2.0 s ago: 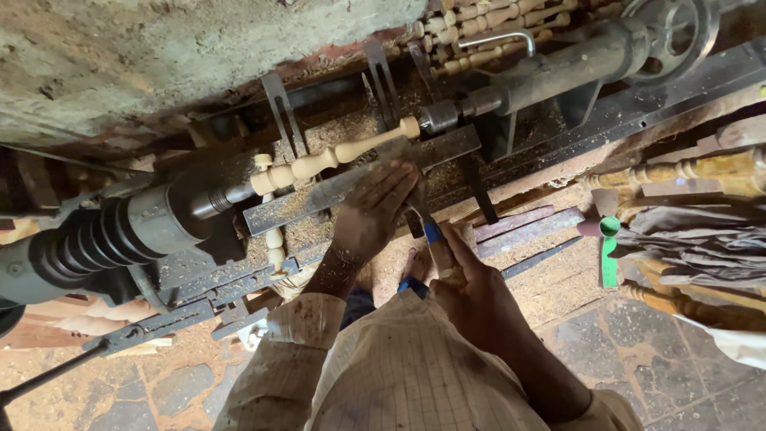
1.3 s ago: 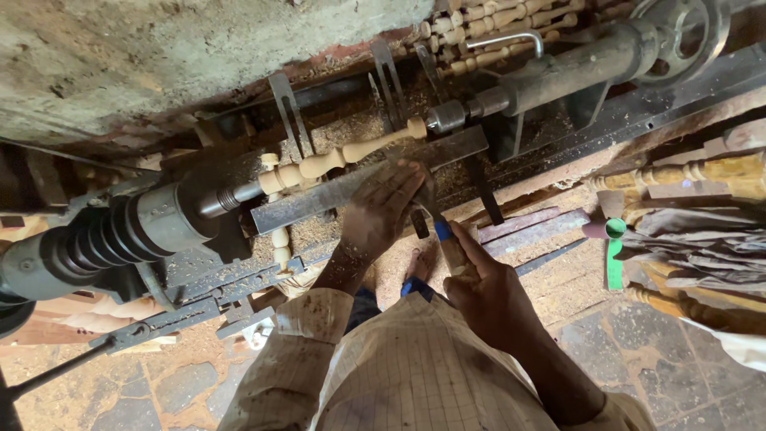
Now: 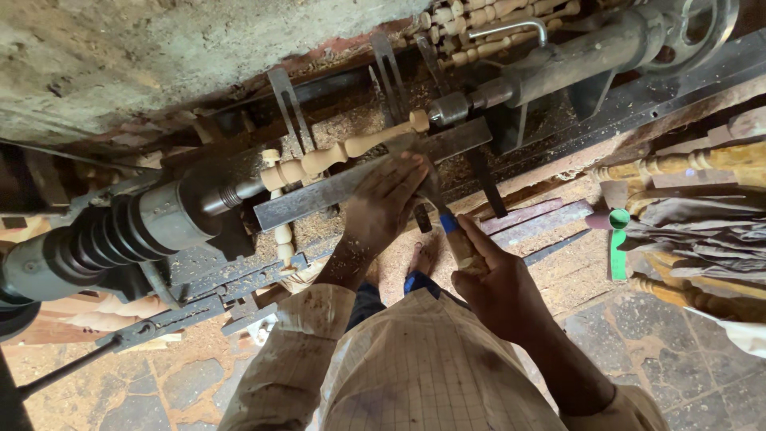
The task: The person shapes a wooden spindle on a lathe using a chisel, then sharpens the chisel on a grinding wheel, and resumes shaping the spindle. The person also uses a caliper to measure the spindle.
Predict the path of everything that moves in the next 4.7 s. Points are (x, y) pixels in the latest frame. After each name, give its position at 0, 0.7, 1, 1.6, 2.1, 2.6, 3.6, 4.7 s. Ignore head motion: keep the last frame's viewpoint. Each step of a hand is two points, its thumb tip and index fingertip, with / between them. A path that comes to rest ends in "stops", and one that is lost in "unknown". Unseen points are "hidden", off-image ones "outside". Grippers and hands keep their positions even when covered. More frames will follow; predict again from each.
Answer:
chisel with blue-banded wooden handle: (445, 218) (472, 244) (452, 267) (394, 195) stops
green-backed sandpaper strip: (618, 255) (618, 255) (618, 255) (618, 255) (618, 255) (592, 258) (327, 170) (303, 192)
left hand: (427, 196)/(425, 169) (403, 200)/(392, 162) (352, 163)/(334, 145) (307, 166)/(285, 165) (329, 196)/(314, 192) (357, 233)/(345, 225) (287, 200)/(256, 152) (320, 186)/(318, 180)
right hand: (456, 276)/(463, 214) (492, 305)/(490, 256) (466, 306)/(458, 273) (419, 268)/(424, 248) (560, 264)/(578, 264) (570, 269)/(580, 266) (374, 240)/(374, 228) (303, 245)/(307, 216)

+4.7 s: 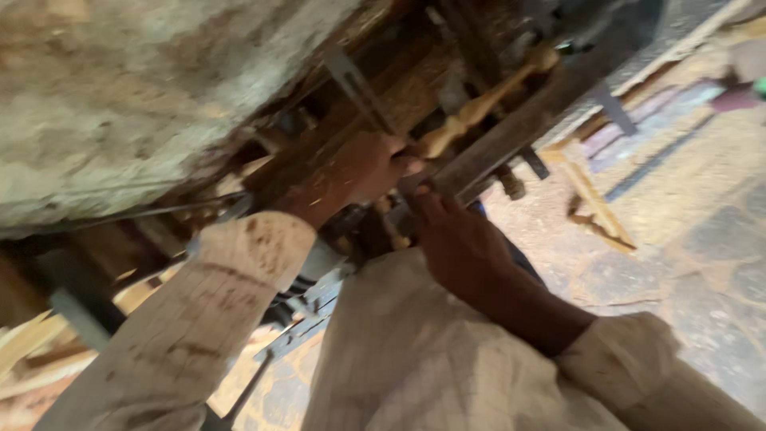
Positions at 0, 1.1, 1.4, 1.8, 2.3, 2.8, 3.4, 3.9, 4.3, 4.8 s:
green-backed sandpaper strip: (413, 180) (428, 28) outside outside outside outside outside outside outside outside
left hand: (419, 164)/(410, 157) outside outside outside unknown
right hand: (426, 235)/(420, 203) (461, 204)/(547, 68) unknown

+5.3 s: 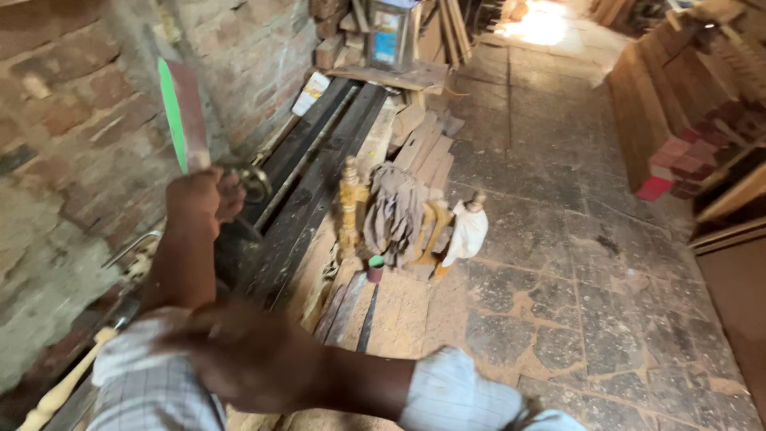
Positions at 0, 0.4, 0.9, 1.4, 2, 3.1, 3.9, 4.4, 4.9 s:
green-backed sandpaper strip: (182, 115) (157, 181) (198, 218) (163, 268) (64, 278) outside outside hidden hidden
left hand: (221, 156)/(226, 163) (177, 174)/(191, 170) (145, 242)/(133, 238) (108, 308)/(90, 293) (70, 304)/(63, 303) outside outside outside outside
right hand: (194, 373)/(182, 342) (251, 359)/(241, 340) outside outside outside outside outside/(44, 418) outside outside

